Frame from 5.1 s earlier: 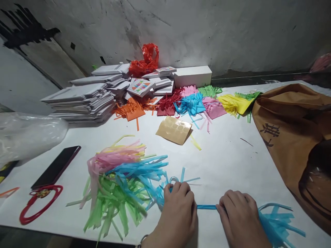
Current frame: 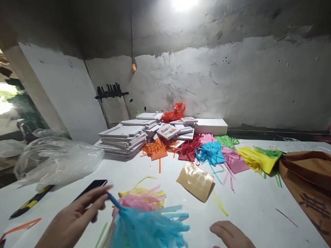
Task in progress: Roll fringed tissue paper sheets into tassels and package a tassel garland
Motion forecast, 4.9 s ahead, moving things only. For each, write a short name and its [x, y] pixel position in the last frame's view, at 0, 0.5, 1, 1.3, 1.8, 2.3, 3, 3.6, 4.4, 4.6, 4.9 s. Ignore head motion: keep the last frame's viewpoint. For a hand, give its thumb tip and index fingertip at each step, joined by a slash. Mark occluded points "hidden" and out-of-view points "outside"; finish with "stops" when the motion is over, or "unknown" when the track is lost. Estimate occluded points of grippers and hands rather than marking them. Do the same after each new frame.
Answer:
left hand: [111, 197]/[111, 189] [166, 164]/[165, 166] [178, 162]/[178, 161] [185, 162]/[184, 161] [186, 163]/[186, 162] [186, 163]/[185, 162] [185, 163]/[185, 163] [187, 160]/[187, 159] [188, 162]/[187, 161] stops

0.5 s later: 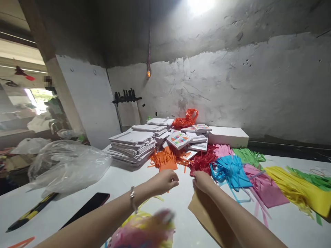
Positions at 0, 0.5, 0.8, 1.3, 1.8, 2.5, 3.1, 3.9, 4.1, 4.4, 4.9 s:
left hand: [178, 183]/[177, 185] [191, 177]/[190, 176] [199, 178]/[198, 177] [200, 180]/[199, 178] [199, 179]/[199, 178] [199, 180]/[198, 179] [201, 176]/[201, 174] [203, 179]/[202, 177] stops
right hand: [191, 180]/[192, 176] [197, 175]/[199, 174] [198, 174]/[200, 174] [197, 178]/[199, 176] [197, 181]/[199, 178] [199, 176]/[201, 175] [198, 176]/[201, 175] [199, 176]/[202, 176] stops

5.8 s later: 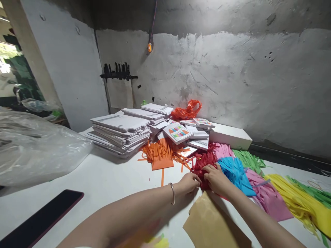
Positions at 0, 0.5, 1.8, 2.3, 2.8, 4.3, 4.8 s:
stack of dark red fringed tissue sheets: [205, 165] [205, 164] [204, 166] [205, 166] [207, 167] [197, 145] [202, 161]
left hand: [204, 184]/[202, 184] [205, 184]/[204, 184] [206, 187]/[203, 188] [206, 186]/[204, 186] [204, 181]/[202, 178] [203, 137]/[202, 135] [234, 198]/[236, 185]
right hand: [204, 182]/[205, 181] [207, 181]/[206, 181] [216, 181]/[206, 174] [206, 186]/[204, 188] [208, 194]/[206, 194] unknown

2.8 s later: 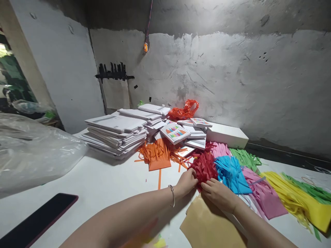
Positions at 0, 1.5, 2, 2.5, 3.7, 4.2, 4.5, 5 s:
stack of dark red fringed tissue sheets: [204, 166] [194, 145] [198, 160] [201, 163] stops
left hand: [201, 180]/[199, 178] [199, 136]/[198, 135] [229, 196]/[231, 183] unknown

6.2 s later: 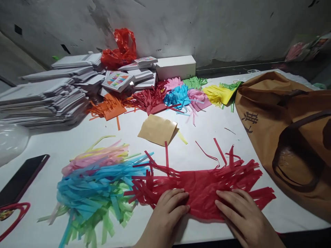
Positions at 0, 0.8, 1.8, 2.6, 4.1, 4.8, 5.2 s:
red fringed tissue paper sheet: [201, 193] [199, 194] [197, 189] [188, 192] [200, 195] [199, 197] [195, 195]
left hand: [182, 211]/[190, 210] [183, 211]/[188, 213] [182, 174]/[181, 180] [144, 185]/[154, 186] [189, 209]/[190, 208] [183, 189]/[181, 195] [188, 191]/[189, 194]
right hand: [231, 211]/[215, 204] [215, 213]/[206, 216] [208, 173]/[209, 181] [211, 201]/[194, 191] [220, 210]/[207, 202] [211, 182]/[214, 189] [209, 199]/[196, 197]

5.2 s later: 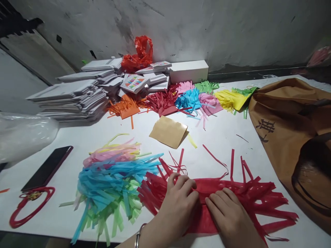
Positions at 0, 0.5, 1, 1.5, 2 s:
left hand: [197, 196]/[197, 199] [192, 202]/[195, 203] [191, 193]/[193, 196] [196, 200]/[196, 203] [195, 197]/[195, 202]
right hand: [219, 207]/[205, 203] [223, 208]/[212, 203] [224, 194]/[222, 193] [207, 201]/[200, 202] [229, 205]/[218, 204]

